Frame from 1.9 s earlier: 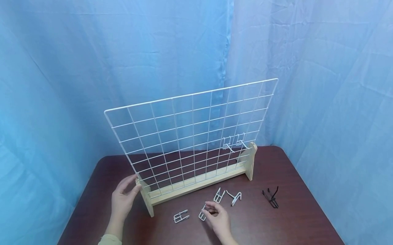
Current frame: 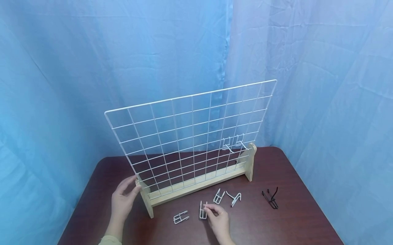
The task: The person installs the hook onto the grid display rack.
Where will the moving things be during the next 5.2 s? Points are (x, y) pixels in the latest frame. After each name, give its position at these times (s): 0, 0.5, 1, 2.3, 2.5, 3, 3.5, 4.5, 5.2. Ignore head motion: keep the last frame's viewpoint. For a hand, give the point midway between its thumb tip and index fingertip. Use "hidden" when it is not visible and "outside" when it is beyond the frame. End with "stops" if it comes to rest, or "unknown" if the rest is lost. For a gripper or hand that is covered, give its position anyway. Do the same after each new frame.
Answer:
white wire hook: (203, 210) (206, 206) (211, 196) (219, 163) (219, 157) (216, 150) (215, 146) stops
right hand: (207, 205) (210, 202) (217, 194) (226, 166) (226, 162) (223, 154) (222, 150) (220, 152) (220, 154)

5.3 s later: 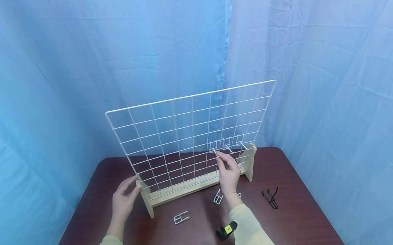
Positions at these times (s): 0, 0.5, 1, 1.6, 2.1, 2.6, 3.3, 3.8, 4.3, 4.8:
white wire hook: (181, 218) (181, 218) (181, 218) (181, 218) (181, 218) (181, 218) (181, 218) (181, 218) (182, 218) (189, 218)
right hand: (220, 154) (221, 158) (224, 167) (211, 184) (200, 198) (194, 206) (190, 211) (189, 212) (189, 213) (196, 210)

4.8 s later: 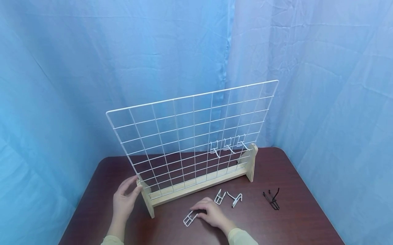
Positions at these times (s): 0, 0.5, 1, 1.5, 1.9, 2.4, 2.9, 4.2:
right hand: (196, 210) (201, 202) (202, 201) (205, 201) (205, 204) (201, 207) (198, 207) (197, 208)

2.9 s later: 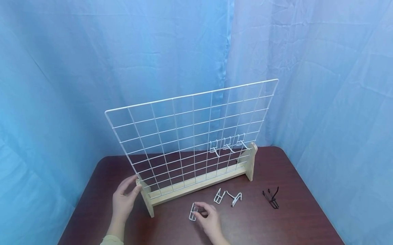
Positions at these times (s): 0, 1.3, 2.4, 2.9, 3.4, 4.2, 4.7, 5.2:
white wire hook: (193, 212) (193, 212) (199, 203) (203, 196) (207, 185) (207, 171) (205, 163) (202, 156)
right hand: (197, 206) (196, 208) (202, 201) (208, 195) (213, 187) (214, 175) (212, 168) (209, 161)

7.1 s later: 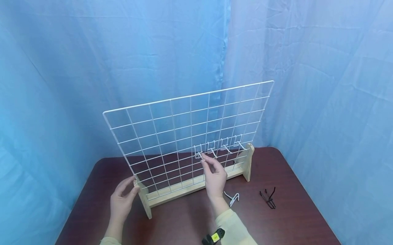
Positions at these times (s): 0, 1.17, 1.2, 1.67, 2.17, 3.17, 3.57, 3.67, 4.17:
right hand: (206, 158) (212, 171) (212, 171) (218, 175) (226, 178) (222, 191) (221, 193) stops

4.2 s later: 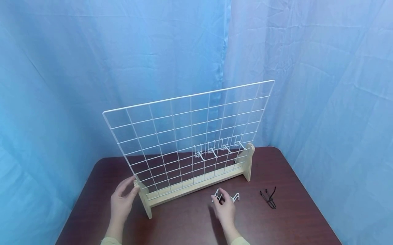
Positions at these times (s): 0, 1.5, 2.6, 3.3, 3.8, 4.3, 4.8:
white wire hook: (217, 196) (207, 199) (207, 199) (207, 200) (207, 198) (208, 194) (207, 188)
right hand: (219, 191) (209, 192) (210, 192) (212, 193) (213, 193) (214, 189) (215, 186)

